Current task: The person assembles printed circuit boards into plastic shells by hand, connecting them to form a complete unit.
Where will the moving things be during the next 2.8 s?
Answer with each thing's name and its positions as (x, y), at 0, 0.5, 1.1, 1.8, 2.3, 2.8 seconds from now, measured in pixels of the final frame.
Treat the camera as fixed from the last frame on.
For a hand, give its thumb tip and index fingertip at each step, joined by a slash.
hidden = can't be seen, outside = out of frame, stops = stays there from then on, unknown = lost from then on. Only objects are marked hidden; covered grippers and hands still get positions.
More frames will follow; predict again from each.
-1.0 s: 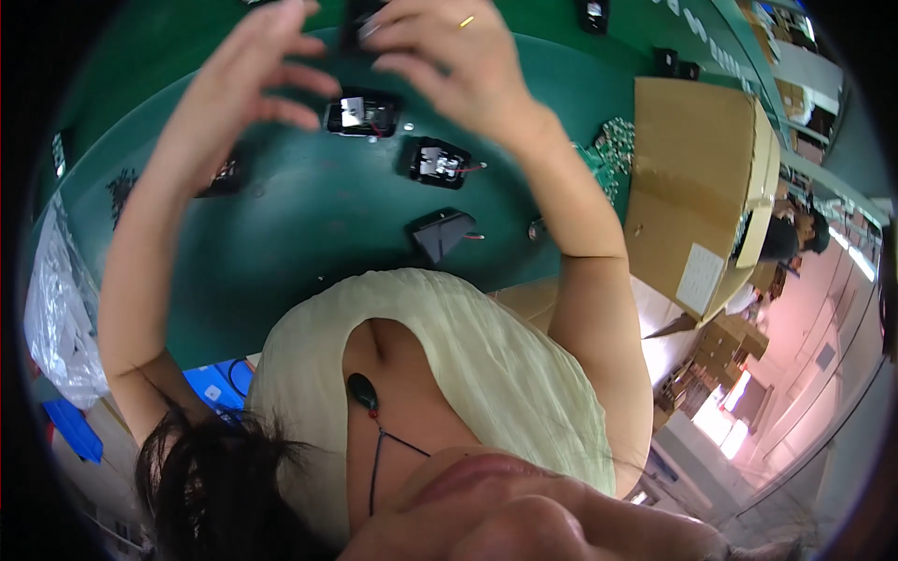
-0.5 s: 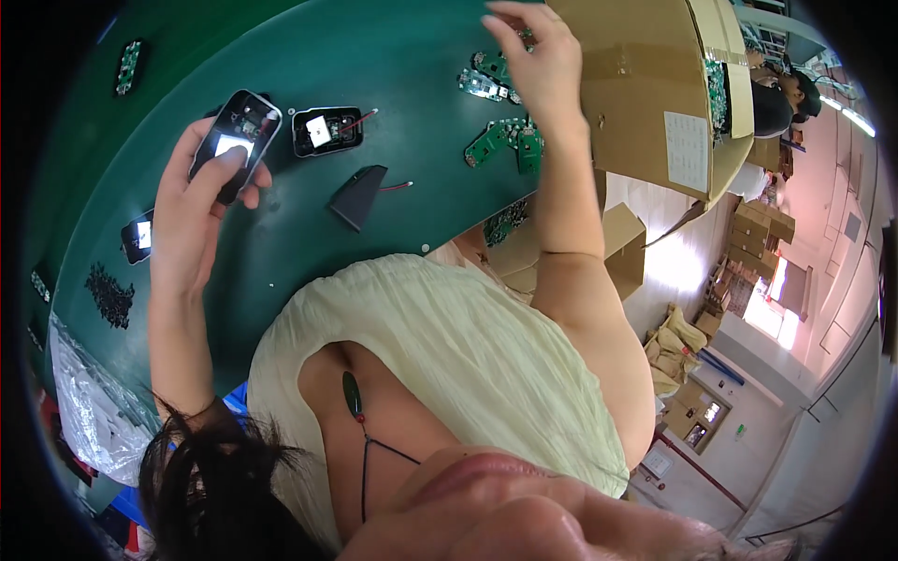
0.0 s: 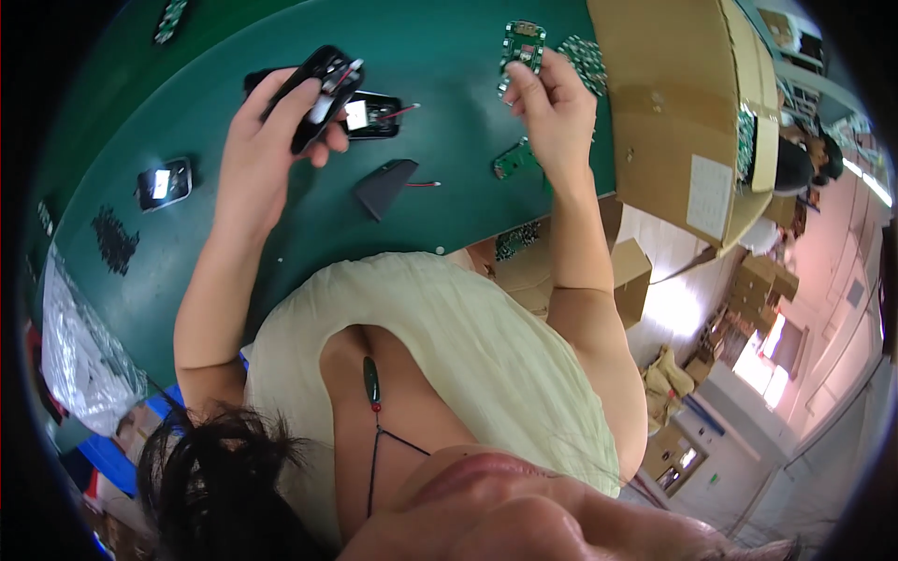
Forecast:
black plastic shell with wired battery: (314, 98) (297, 103) (314, 97) (301, 121) (261, 126) (252, 122)
green circuit board: (522, 59) (350, 75) (332, 81) (332, 93) (297, 93) (286, 101)
left hand: (313, 79)/(332, 79) (293, 81)/(307, 80) (314, 84)/(316, 56) (327, 109)/(312, 72) (287, 110)/(270, 83) (275, 102)/(262, 82)
right hand: (509, 65)/(510, 51) (389, 44)/(368, 54) (354, 70)/(369, 60) (339, 69)/(335, 54) (326, 106)/(311, 85) (313, 88)/(301, 76)

